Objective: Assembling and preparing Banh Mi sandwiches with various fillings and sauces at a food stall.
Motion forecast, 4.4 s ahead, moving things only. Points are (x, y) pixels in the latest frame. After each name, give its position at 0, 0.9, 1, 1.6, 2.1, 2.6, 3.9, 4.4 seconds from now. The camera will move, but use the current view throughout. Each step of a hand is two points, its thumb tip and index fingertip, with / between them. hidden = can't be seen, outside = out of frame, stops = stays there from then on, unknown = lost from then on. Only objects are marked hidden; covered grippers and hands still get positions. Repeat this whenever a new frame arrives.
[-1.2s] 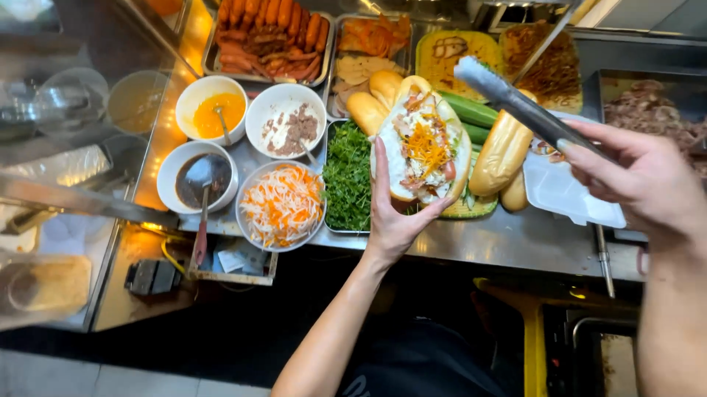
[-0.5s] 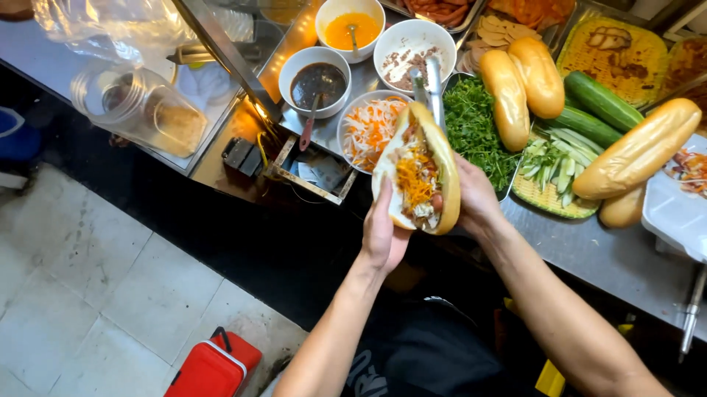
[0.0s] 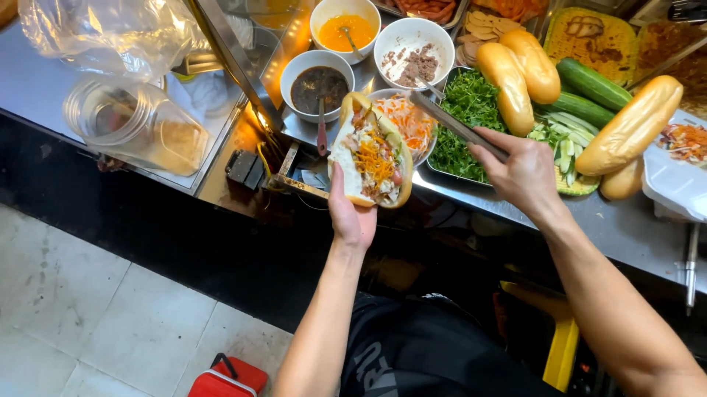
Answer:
filled banh mi sandwich: (371, 153) (389, 117) (393, 117) (415, 127) (271, 170) (265, 153) (292, 71) (274, 80)
metal tongs: (458, 127) (474, 154) (465, 156) (482, 117) (483, 133) stops
sauce ladle with reddish-brown handle: (321, 119) (321, 119) (321, 119) (321, 119) (321, 119) (346, 74) (403, 34) (401, 55)
portion of shredded pickled carrot and daikon: hidden (384, 107) (387, 107) (412, 120) (268, 165) (263, 148) (293, 66) (273, 79)
left hand: (330, 158)/(349, 139) (351, 130)/(373, 104) (356, 131)/(377, 106) (376, 141)/(389, 120) (265, 210)/(258, 174) (262, 200)/(256, 154) (286, 132)/(282, 68) (245, 115)/(268, 80)
right hand: (475, 152)/(475, 127) (493, 186)/(495, 153) (496, 190)/(499, 153) (510, 152)/(522, 121) (365, 167)/(354, 137) (348, 78)/(345, 68) (460, 56)/(458, 43) (438, 80)/(432, 71)

